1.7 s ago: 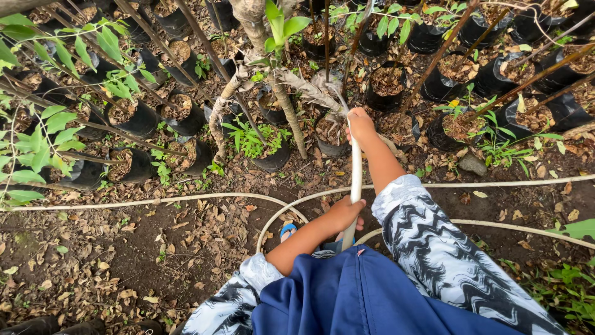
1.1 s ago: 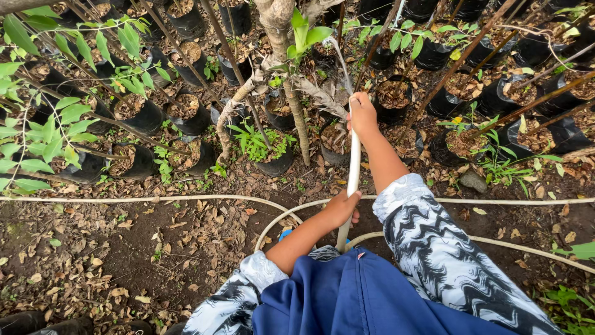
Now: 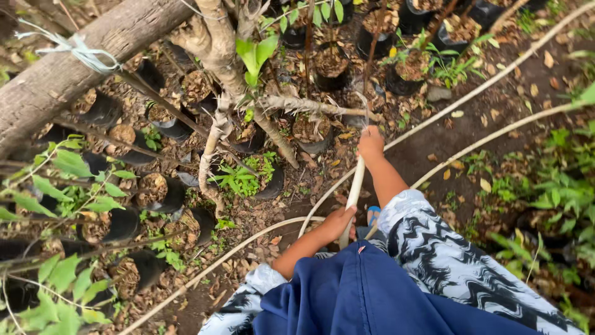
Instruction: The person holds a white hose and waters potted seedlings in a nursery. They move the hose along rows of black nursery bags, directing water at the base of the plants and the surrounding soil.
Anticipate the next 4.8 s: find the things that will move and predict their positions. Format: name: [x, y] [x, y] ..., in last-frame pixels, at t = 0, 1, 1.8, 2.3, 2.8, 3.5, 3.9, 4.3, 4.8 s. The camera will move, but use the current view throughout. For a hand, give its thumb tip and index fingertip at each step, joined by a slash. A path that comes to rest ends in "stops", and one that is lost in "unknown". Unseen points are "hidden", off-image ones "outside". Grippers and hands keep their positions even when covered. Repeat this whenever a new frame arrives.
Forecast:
white garden hose: [356, 184] [357, 208] [372, 218] [356, 230] [310, 272] [314, 265] [325, 263] [330, 264] [334, 265]
left hand: [356, 205]/[357, 220] [360, 236]/[359, 243] [379, 253]/[371, 251] [357, 264]/[351, 260] [307, 306]/[307, 298] [313, 301]/[311, 292] [322, 300]/[320, 293] [328, 299]/[326, 292] [332, 301]/[331, 293]
right hand: [365, 127]/[362, 130] [356, 143]/[353, 142] [362, 152]/[360, 150] [361, 160]/[358, 160] [321, 201]/[321, 196] [323, 194]/[324, 190] [334, 196]/[333, 192] [341, 195]/[339, 190] [340, 197]/[339, 192]

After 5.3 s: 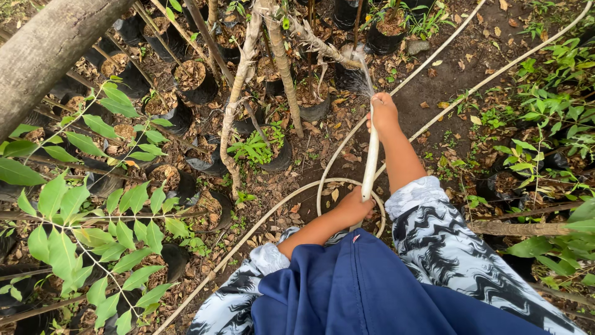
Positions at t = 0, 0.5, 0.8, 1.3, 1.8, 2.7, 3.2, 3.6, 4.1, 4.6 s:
white garden hose: [371, 164] [368, 164] [366, 166] [355, 155] [349, 155] [339, 178] [339, 171] [338, 166] [338, 165] [342, 164]
left hand: [373, 201]/[369, 198] [371, 199]/[367, 196] [368, 201]/[365, 196] [354, 192]/[351, 188] [351, 193]/[348, 190] [354, 213]/[348, 213] [351, 201]/[347, 204] [350, 197]/[350, 201] stops
right hand: [373, 94]/[369, 94] [372, 92]/[369, 92] [374, 87]/[371, 87] [365, 76]/[363, 77] [355, 78]/[354, 78] [322, 116]/[321, 118] [321, 111]/[319, 111] [320, 106]/[318, 108] [322, 107]/[320, 107] [327, 105]/[325, 106]

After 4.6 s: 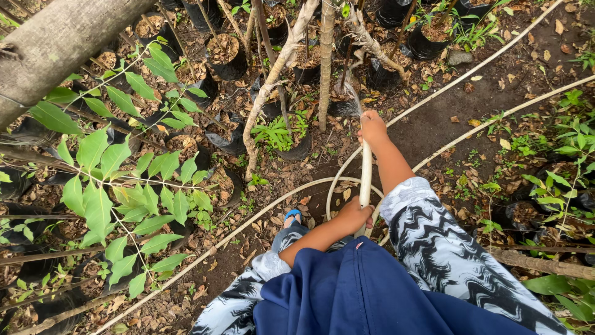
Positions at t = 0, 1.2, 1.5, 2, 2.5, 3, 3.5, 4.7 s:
white garden hose: [366, 173] [366, 158] [365, 156] [361, 147] [355, 148] [359, 138] [378, 128] [396, 145]
left hand: [372, 206]/[367, 207] [371, 186]/[369, 190] [370, 181]/[369, 188] [367, 173]/[365, 179] [361, 174]/[362, 179] [366, 160]/[371, 171] [387, 148]/[388, 158] [402, 171]/[400, 182]
right hand: [362, 113]/[359, 112] [359, 99]/[355, 101] [356, 98]/[352, 99] [347, 89]/[344, 91] [339, 87]/[338, 90] [340, 85]/[338, 87] [354, 79]/[351, 83] [383, 91]/[379, 93]

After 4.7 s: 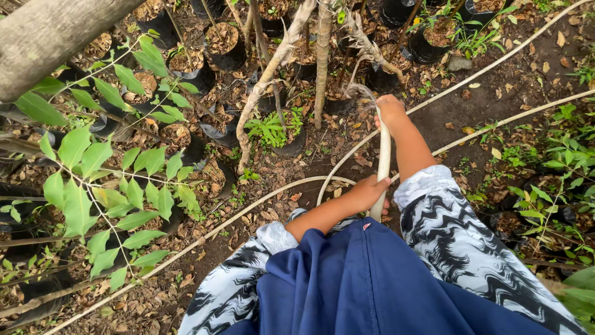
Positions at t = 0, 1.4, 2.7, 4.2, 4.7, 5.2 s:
white garden hose: [385, 152] [377, 151] [366, 134] stops
left hand: [389, 179]/[386, 188] [381, 177]/[379, 185] [376, 163]/[373, 168] stops
right hand: [377, 97]/[373, 98] [368, 97]/[364, 98] [347, 75]/[343, 77] stops

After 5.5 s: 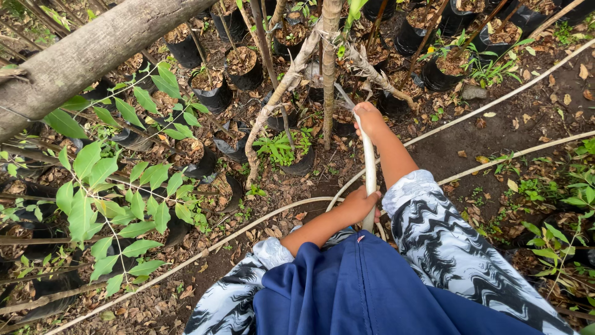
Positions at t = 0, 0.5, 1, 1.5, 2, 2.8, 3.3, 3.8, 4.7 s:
white garden hose: [370, 163] [370, 171] [373, 187] [373, 189] [372, 190] [365, 191] [362, 197] [320, 171] [310, 132]
left hand: [379, 193]/[377, 195] [377, 202]/[374, 207] [378, 217]/[377, 221] [377, 219]/[375, 224] [376, 220]/[374, 224] [370, 221]/[370, 229] [365, 228]/[364, 233] [329, 204]/[332, 203] [322, 160]/[321, 166]
right hand: [355, 106]/[351, 108] [359, 115]/[355, 116] [366, 131]/[363, 132] [366, 134]/[362, 135] [363, 134]/[360, 134] [352, 135]/[351, 137] [355, 140]/[353, 140] [302, 99]/[303, 98] [289, 67]/[290, 64]

